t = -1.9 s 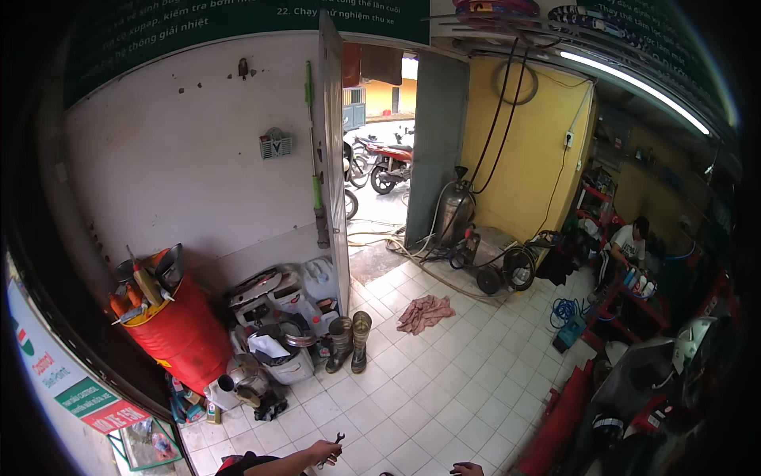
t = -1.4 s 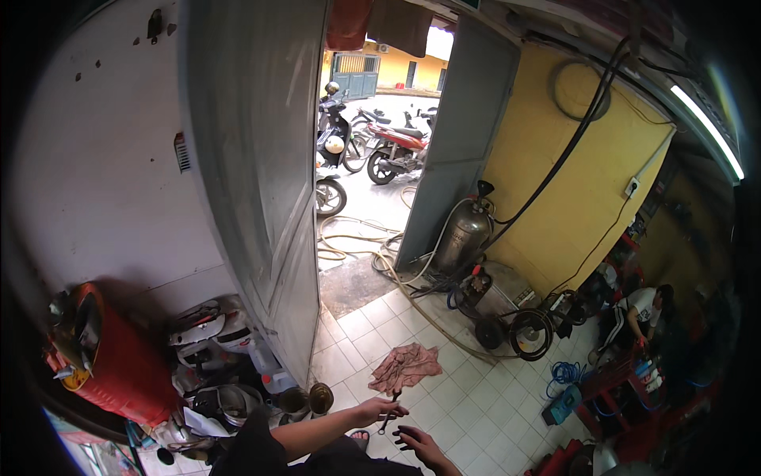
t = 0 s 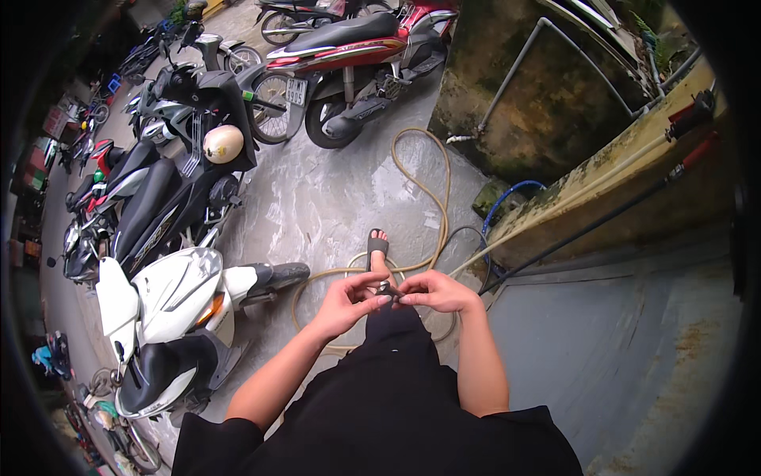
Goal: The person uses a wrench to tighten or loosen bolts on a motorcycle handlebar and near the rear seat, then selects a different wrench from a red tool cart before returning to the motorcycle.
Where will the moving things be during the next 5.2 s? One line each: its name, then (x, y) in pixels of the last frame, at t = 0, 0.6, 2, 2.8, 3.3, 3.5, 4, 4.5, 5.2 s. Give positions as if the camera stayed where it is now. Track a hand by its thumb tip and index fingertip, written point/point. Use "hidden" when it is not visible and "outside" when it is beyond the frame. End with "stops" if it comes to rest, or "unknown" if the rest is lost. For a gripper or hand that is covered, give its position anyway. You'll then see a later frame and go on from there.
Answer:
small silver combination wrench: (386, 292) (373, 61) outside outside outside outside outside outside (323, 14)
left hand: (386, 300)/(387, 276) (322, 84)/(325, 88) outside outside outside outside outside outside (313, 10)/(325, 12)
right hand: (404, 300)/(398, 299) (375, 61)/(371, 67) outside outside outside outside outside outside (333, 15)/(325, 16)

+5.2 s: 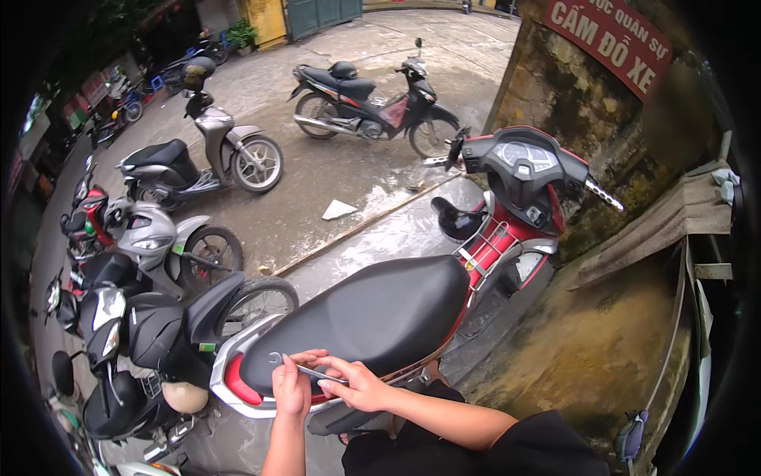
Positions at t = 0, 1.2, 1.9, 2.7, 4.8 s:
small silver combination wrench: (308, 371) outside hidden hidden hidden
left hand: (285, 357)/(315, 358) outside unknown
right hand: (329, 383)/(315, 362) (243, 465)/(246, 464) unknown

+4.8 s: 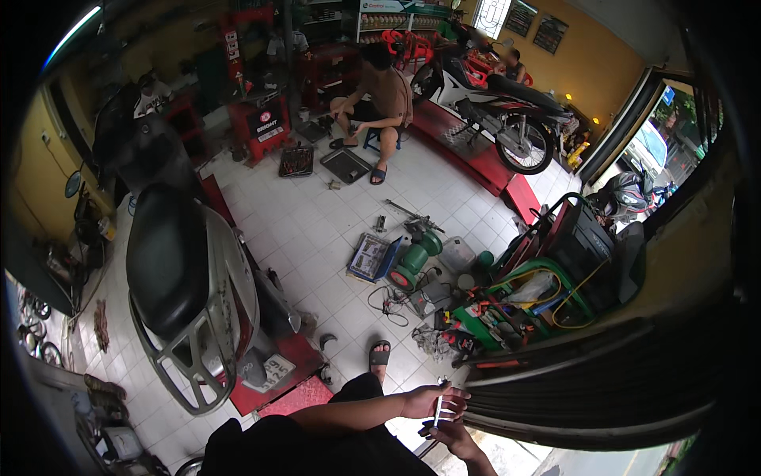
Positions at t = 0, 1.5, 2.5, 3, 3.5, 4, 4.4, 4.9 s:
small silver combination wrench: (439, 411) (420, 74) (424, 52) (381, 34) (335, 44) (320, 50) stops
larger silver combination wrench: hidden hidden hidden (321, 57) (321, 57) (321, 57) (320, 58) (331, 44)
left hand: (453, 381)/(469, 397) (417, 93)/(421, 96) (403, 68)/(404, 70) (381, 70)/(383, 71) unknown
right hand: (434, 431)/(429, 429) (418, 96)/(415, 100) (425, 67)/(424, 69) (378, 47)/(377, 50) (333, 56)/(334, 57) (319, 62)/(321, 63) (319, 61)/(321, 62) (329, 48)/(331, 50)

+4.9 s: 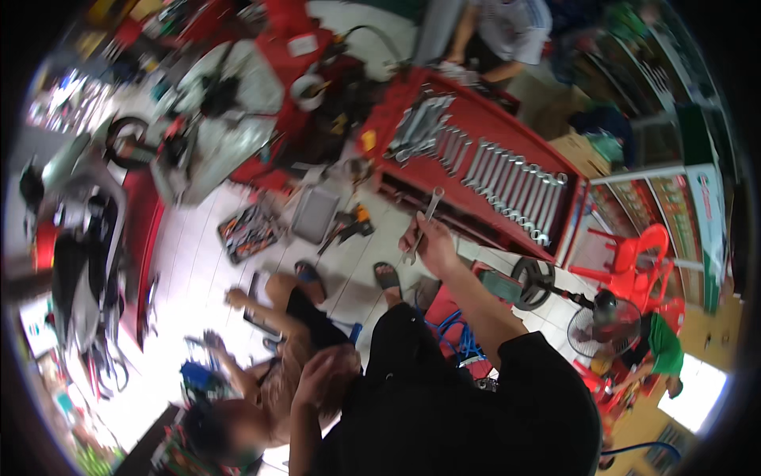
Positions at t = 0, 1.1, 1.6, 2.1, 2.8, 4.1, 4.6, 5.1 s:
larger silver combination wrench: (423, 225) (291, 468) (249, 465) (205, 457) (142, 411) (88, 385) (61, 325) (45, 256)
left hand: (331, 362)/(340, 352) (274, 459)/(280, 451) (236, 453)/(239, 452) (197, 440)/(205, 443) (138, 403)/(138, 401) (90, 386)/(92, 385) (61, 329)/(62, 329) (49, 254)/(49, 253)
right hand: (419, 216)/(409, 227) (308, 459)/(305, 455) (260, 461)/(261, 456) (235, 446)/(238, 443) (139, 400)/(145, 398) (92, 385)/(95, 385) (68, 323)/(69, 321) (47, 256)/(49, 258)

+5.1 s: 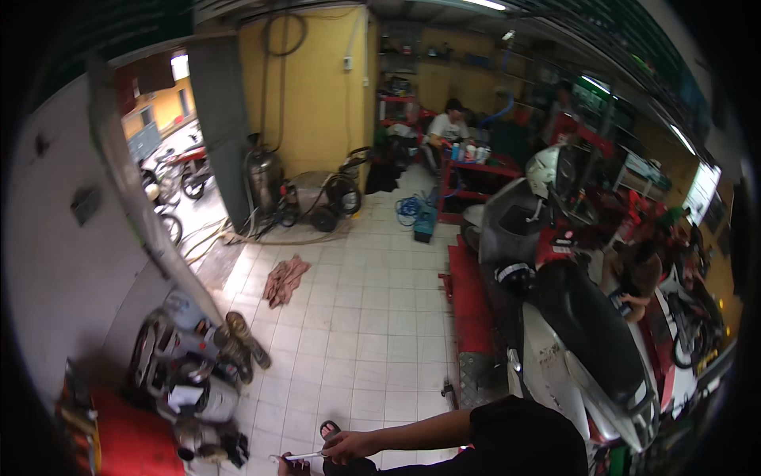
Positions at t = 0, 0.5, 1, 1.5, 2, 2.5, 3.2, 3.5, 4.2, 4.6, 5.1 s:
larger silver combination wrench: (302, 456) (277, 267) (244, 210) (211, 183) (201, 166) (206, 158) (203, 132) (200, 125) stops
left hand: (284, 457)/(290, 453) (272, 261)/(276, 269) (212, 237)/(217, 241) (190, 189)/(194, 192) (192, 166)/(195, 168) (186, 165)/(188, 169) (175, 147)/(175, 149) (179, 142)/(180, 143) (198, 126)/(198, 128) stops
right hand: (328, 451)/(328, 456) (282, 277)/(278, 279) (248, 210)/(251, 216) (212, 182)/(211, 186) (200, 165)/(198, 170) (205, 158)/(204, 161) (203, 132)/(203, 133) (199, 126)/(200, 126) stops

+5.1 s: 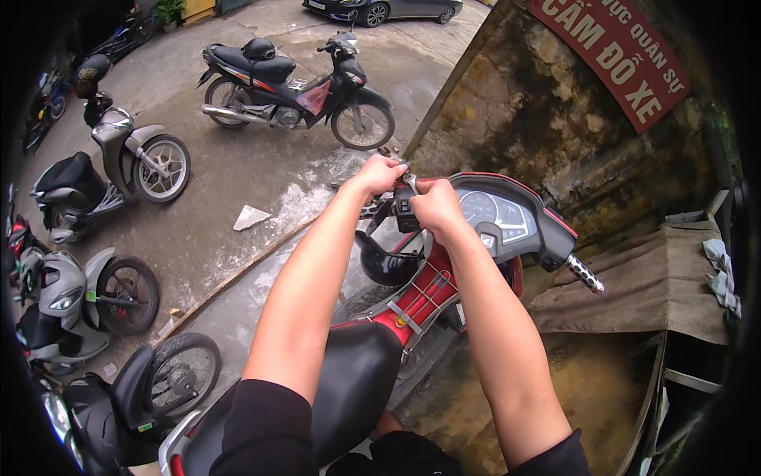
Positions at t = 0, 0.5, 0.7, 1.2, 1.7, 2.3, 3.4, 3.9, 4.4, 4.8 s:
larger silver combination wrench: (414, 189) (416, 192) (419, 187) (409, 194) (428, 190) (424, 176) (427, 175) (422, 175) stops
right hand: (419, 201)/(414, 194) (421, 204)/(417, 194) (422, 204)/(418, 201) (410, 208)/(415, 192) (435, 199)/(428, 180) (445, 179)/(428, 169) (452, 184)/(431, 174) (451, 180)/(430, 175) (448, 173)/(428, 168) (444, 178)/(431, 173)

